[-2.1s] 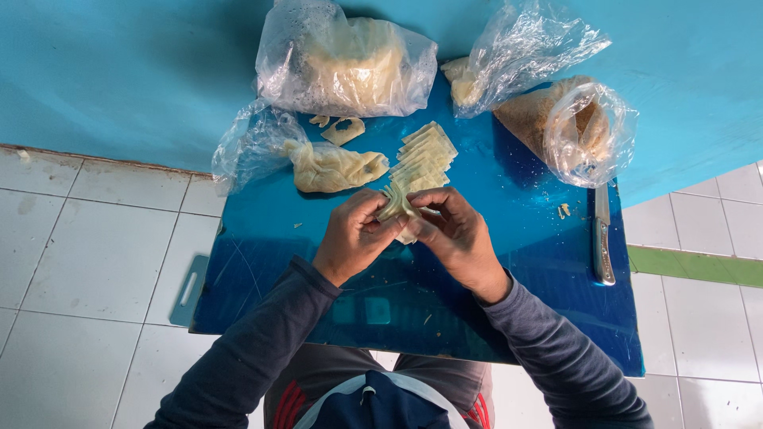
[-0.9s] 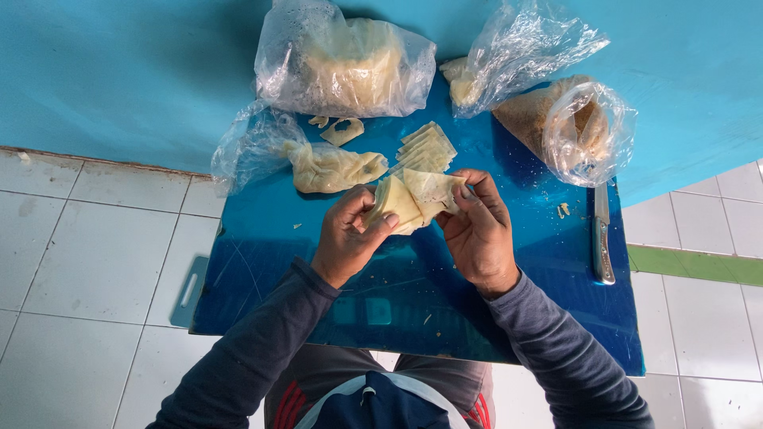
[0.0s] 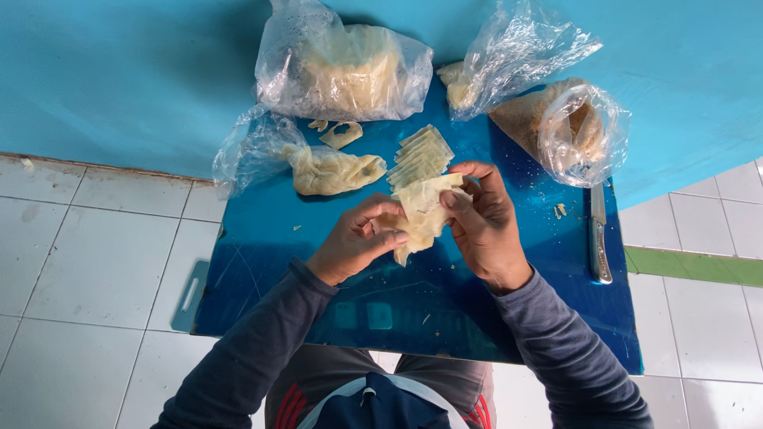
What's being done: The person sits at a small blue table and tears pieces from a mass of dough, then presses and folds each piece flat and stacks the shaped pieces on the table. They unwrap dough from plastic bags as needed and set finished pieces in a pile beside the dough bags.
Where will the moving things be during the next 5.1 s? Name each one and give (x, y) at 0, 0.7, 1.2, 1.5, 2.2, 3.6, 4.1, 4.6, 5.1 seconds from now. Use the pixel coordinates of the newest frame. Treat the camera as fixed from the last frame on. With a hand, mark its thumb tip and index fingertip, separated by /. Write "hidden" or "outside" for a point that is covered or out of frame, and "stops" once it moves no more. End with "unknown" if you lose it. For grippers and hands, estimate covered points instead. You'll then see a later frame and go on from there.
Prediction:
small stack of dough wrappers: (415, 220) (405, 235) (406, 235) (400, 230) (387, 223) (376, 198) (392, 231) (393, 216) (389, 218)
torn dough wrapper: hidden hidden hidden (421, 218) (479, 179) (510, 34) (397, 103) (343, 134) (343, 134)
left hand: (402, 237)/(407, 215) (399, 228)/(398, 218) (403, 237)/(397, 229) (393, 234)/(388, 231) (361, 220)/(362, 219) (361, 182)/(362, 180) (384, 212)/(385, 211) (384, 202)/(387, 198) (380, 201)/(392, 201)
right hand: (449, 196)/(454, 171) (407, 231)/(410, 211) (427, 213)/(428, 209) (443, 199)/(447, 186) (513, 161)/(514, 155) (536, 1)/outside (400, 96)/(404, 74) (406, 127)/(401, 118) (410, 204)/(410, 192)

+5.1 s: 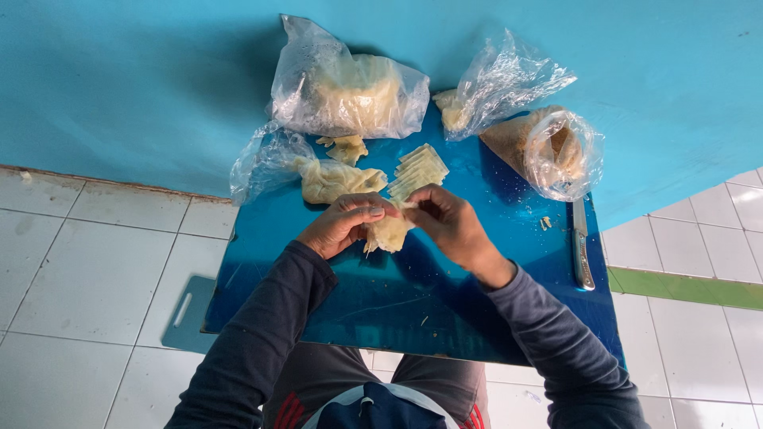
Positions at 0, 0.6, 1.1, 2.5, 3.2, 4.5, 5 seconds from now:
small stack of dough wrappers: (387, 229) (392, 240) (386, 244) (389, 229) (384, 233) (342, 173) (363, 204)
thin square dough wrapper: hidden (424, 223) (401, 223) (410, 243) (408, 237) (448, 190) (411, 210)
left hand: (379, 213)/(391, 213) (391, 219)/(402, 223) (386, 218)/(391, 223) (403, 236)/(396, 218) (393, 221)/(392, 216) (339, 155)/(343, 145) (363, 194)/(366, 186)
right hand: (407, 216)/(407, 205) (443, 209)/(436, 198) (419, 239)/(411, 214) (415, 230)/(410, 215) (420, 224)/(411, 216) (462, 176)/(449, 178) (420, 218)/(415, 206)

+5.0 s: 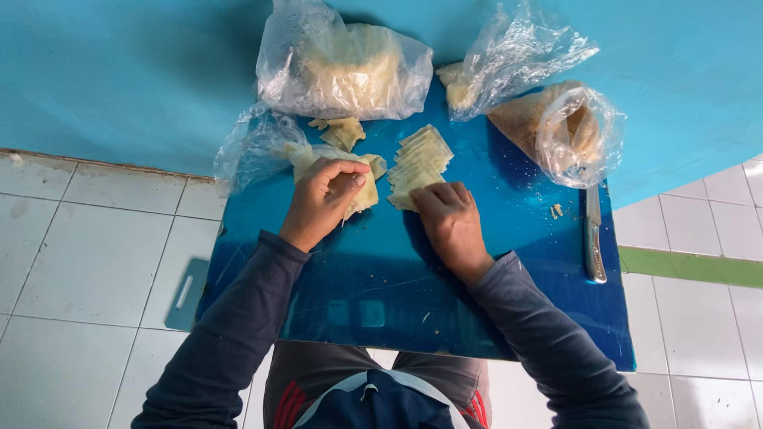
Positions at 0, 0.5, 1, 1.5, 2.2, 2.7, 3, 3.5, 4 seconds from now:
small stack of dough wrappers: (361, 191) (371, 193) (373, 194) (371, 188) (402, 205) (400, 207) (402, 207) (398, 212) (397, 211)
left hand: (361, 180)/(364, 172) (376, 183)/(378, 174) (376, 184)/(379, 176) (374, 184)/(372, 154) (388, 211)/(397, 178) (400, 233)/(404, 190) stops
right hand: (422, 205)/(416, 192) (425, 222)/(417, 206) (417, 225)/(413, 210) (431, 204)/(431, 197) (425, 222)/(433, 202) (410, 234)/(416, 215) (415, 235)/(418, 226) (417, 227)/(418, 217) (413, 230)/(414, 219)

